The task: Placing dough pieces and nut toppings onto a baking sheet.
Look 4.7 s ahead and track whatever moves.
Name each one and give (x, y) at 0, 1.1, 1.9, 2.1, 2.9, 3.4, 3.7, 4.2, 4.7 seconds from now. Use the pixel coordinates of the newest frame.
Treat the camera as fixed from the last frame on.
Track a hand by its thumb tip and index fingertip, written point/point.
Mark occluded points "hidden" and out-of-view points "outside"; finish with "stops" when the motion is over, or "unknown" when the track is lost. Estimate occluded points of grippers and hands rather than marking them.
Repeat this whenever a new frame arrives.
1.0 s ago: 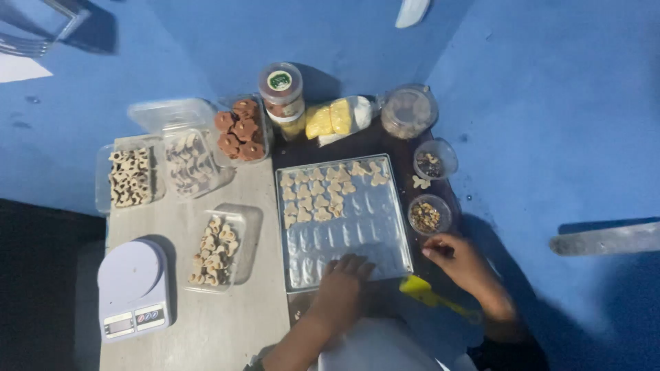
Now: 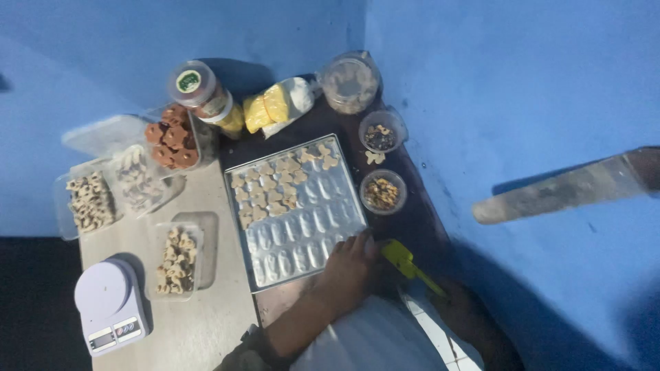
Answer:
yellow plastic spatula: (408, 266) (307, 202) (316, 215) (302, 204) (265, 234) (254, 249) (208, 230) (148, 247) (151, 246)
pale three-lobed dough piece: (290, 202) (290, 202) (290, 202) (290, 202) (261, 249) (256, 254) (213, 228) (160, 245) hidden
left hand: (377, 267)/(374, 241) (287, 277)/(274, 251) (286, 276)/(278, 275) (291, 281)/(282, 278) (278, 289)/(268, 291) (270, 297)/(267, 294) (223, 279)/(212, 266) (166, 279)/(152, 249) (173, 277)/(172, 286)
right hand: (428, 294)/(430, 287) (339, 202)/(337, 199) (350, 219)/(349, 214) (335, 209)/(332, 203) (289, 216)/(286, 213) (280, 232)/(280, 228) (241, 218)/(243, 212) (173, 238)/(177, 230) (177, 236)/(180, 228)

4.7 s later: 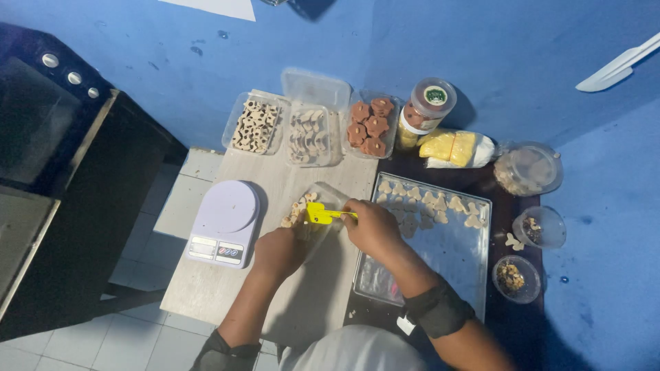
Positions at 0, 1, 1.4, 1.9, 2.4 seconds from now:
yellow plastic spatula: (328, 213) (324, 201) (321, 201) stops
left hand: (302, 242)/(292, 247) (301, 254)/(305, 228) (304, 255)/(307, 233) (303, 257)/(306, 232) (299, 242)/(301, 215)
right hand: (344, 217)/(346, 211) (352, 202)/(347, 195) (351, 200)/(344, 194) (348, 200)/(344, 197) (344, 195)/(338, 192)

